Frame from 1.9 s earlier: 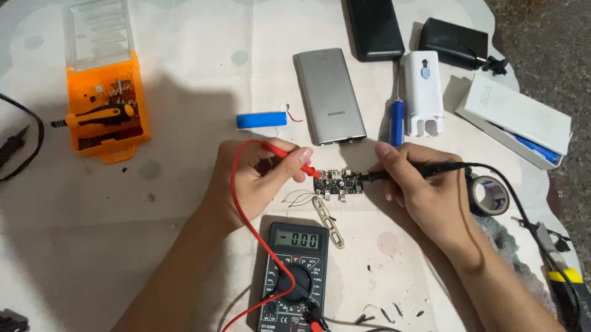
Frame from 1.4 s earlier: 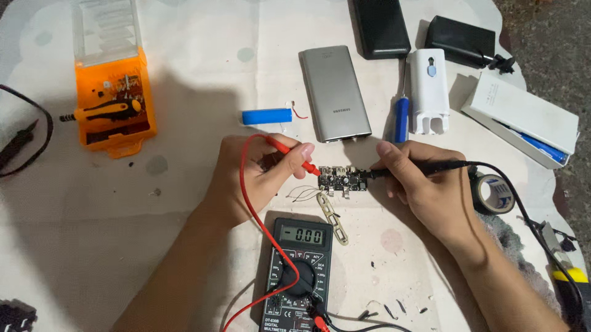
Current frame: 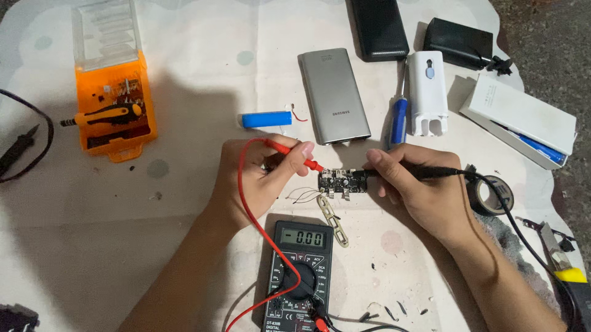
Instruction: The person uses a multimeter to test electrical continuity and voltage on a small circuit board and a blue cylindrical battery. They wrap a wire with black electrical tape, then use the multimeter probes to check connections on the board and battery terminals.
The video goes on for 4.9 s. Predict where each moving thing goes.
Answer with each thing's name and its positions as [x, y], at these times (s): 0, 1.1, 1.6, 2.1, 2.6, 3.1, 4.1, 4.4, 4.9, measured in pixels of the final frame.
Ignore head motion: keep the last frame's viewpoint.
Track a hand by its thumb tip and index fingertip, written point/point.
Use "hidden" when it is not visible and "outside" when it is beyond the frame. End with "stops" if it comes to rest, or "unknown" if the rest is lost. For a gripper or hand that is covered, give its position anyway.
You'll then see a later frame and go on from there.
red multimeter probe: [295, 155] [309, 178] [292, 192] [299, 203] [293, 208] [293, 213] [269, 180] [267, 179] [289, 155]
black multimeter probe: [410, 172] [382, 170] [392, 175] [393, 180] [394, 180] [395, 180] [390, 183] [391, 177] [415, 157]
small black circuit board: [343, 181] [343, 182] [349, 187] [349, 191] [351, 191] [349, 189] [340, 194] [341, 189] [346, 188]
left hand: [307, 149]/[302, 165] [325, 176]/[326, 162] [329, 190]/[335, 176] [339, 204]/[343, 184] [335, 205]/[343, 187] [337, 201]/[342, 186] [325, 179]/[317, 164] [316, 171]/[307, 168] [312, 164]/[319, 159]
right hand: [375, 157]/[373, 180] [356, 193]/[355, 170] [358, 197]/[363, 186] [363, 200]/[366, 193] [364, 197]/[366, 194] [366, 196]/[369, 194] [353, 202]/[356, 188] [356, 196]/[360, 175] [411, 156]/[376, 145]

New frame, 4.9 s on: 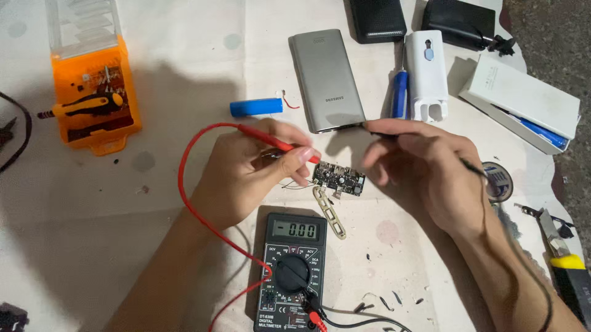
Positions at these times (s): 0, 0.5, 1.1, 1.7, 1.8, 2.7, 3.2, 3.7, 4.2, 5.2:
red multimeter probe: [279, 144] [280, 153] [281, 151] [285, 154] [285, 154] [289, 159] stops
black multimeter probe: [411, 145] [399, 175] [401, 165] [402, 169] [400, 169] [401, 170] [413, 164] stops
left hand: [303, 153]/[310, 148] [306, 164]/[302, 164] [305, 164]/[303, 161] [309, 164]/[307, 162] [309, 165]/[307, 162] [320, 175]/[309, 167] stops
right hand: [408, 143]/[370, 133] [361, 176]/[353, 166] [372, 153]/[365, 158] [368, 155]/[360, 173] [366, 156]/[360, 173] [367, 156]/[363, 175] [386, 136]/[378, 170] [382, 138]/[375, 171] stops

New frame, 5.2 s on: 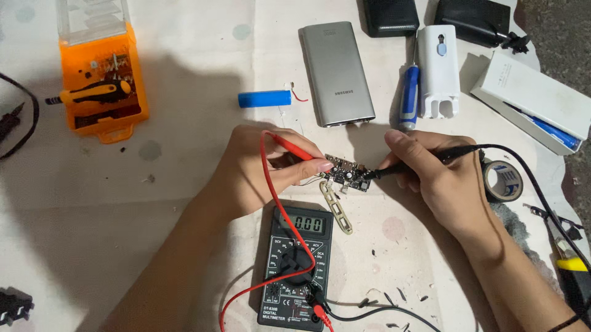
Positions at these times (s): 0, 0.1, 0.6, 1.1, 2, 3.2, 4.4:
black multimeter probe: [420, 161] [421, 162] [422, 161] [424, 160] [428, 159] [432, 156] [434, 153]
right hand: [391, 134]/[383, 166] [391, 134]/[383, 166] [390, 135]/[383, 167] [393, 132]/[387, 167] [397, 130]/[393, 165] [405, 126]/[400, 158] [409, 121]/[400, 154]

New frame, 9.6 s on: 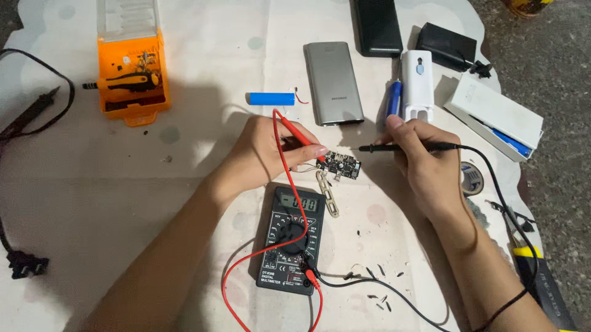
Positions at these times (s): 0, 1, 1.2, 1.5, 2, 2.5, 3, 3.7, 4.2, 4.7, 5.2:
black multimeter probe: [406, 148] [403, 138] [404, 134] [399, 130] [402, 135] [404, 136] [402, 150] [405, 154] stops
right hand: [394, 122]/[382, 147] [392, 113]/[379, 135] [391, 111]/[379, 132] [388, 111]/[374, 132] [388, 112]/[374, 134] [388, 112]/[373, 136] [382, 145]/[367, 142] [373, 151]/[365, 157] [373, 153]/[364, 157] [374, 156]/[366, 160] [373, 158]/[365, 162]

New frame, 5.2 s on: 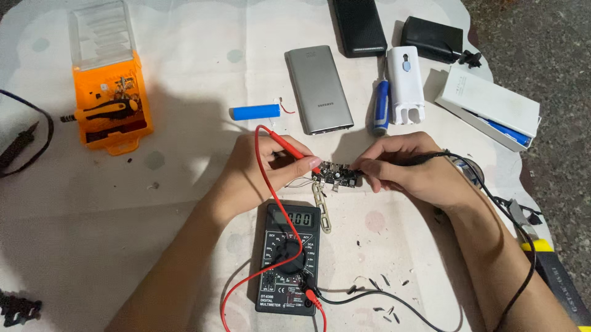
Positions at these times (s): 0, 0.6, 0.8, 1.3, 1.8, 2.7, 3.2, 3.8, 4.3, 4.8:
black multimeter probe: [398, 162] [398, 163] [398, 163] [397, 164] [398, 163] [396, 164] [397, 165] [398, 165] [399, 154] [381, 162]
right hand: [367, 166]/[359, 171] [367, 169]/[359, 171] [367, 168]/[359, 171] [367, 167]/[359, 170] [367, 167]/[359, 169] [368, 169]/[358, 169] [368, 169]/[360, 171] [368, 168]/[360, 171] [372, 152]/[364, 158] [353, 190]/[346, 160]

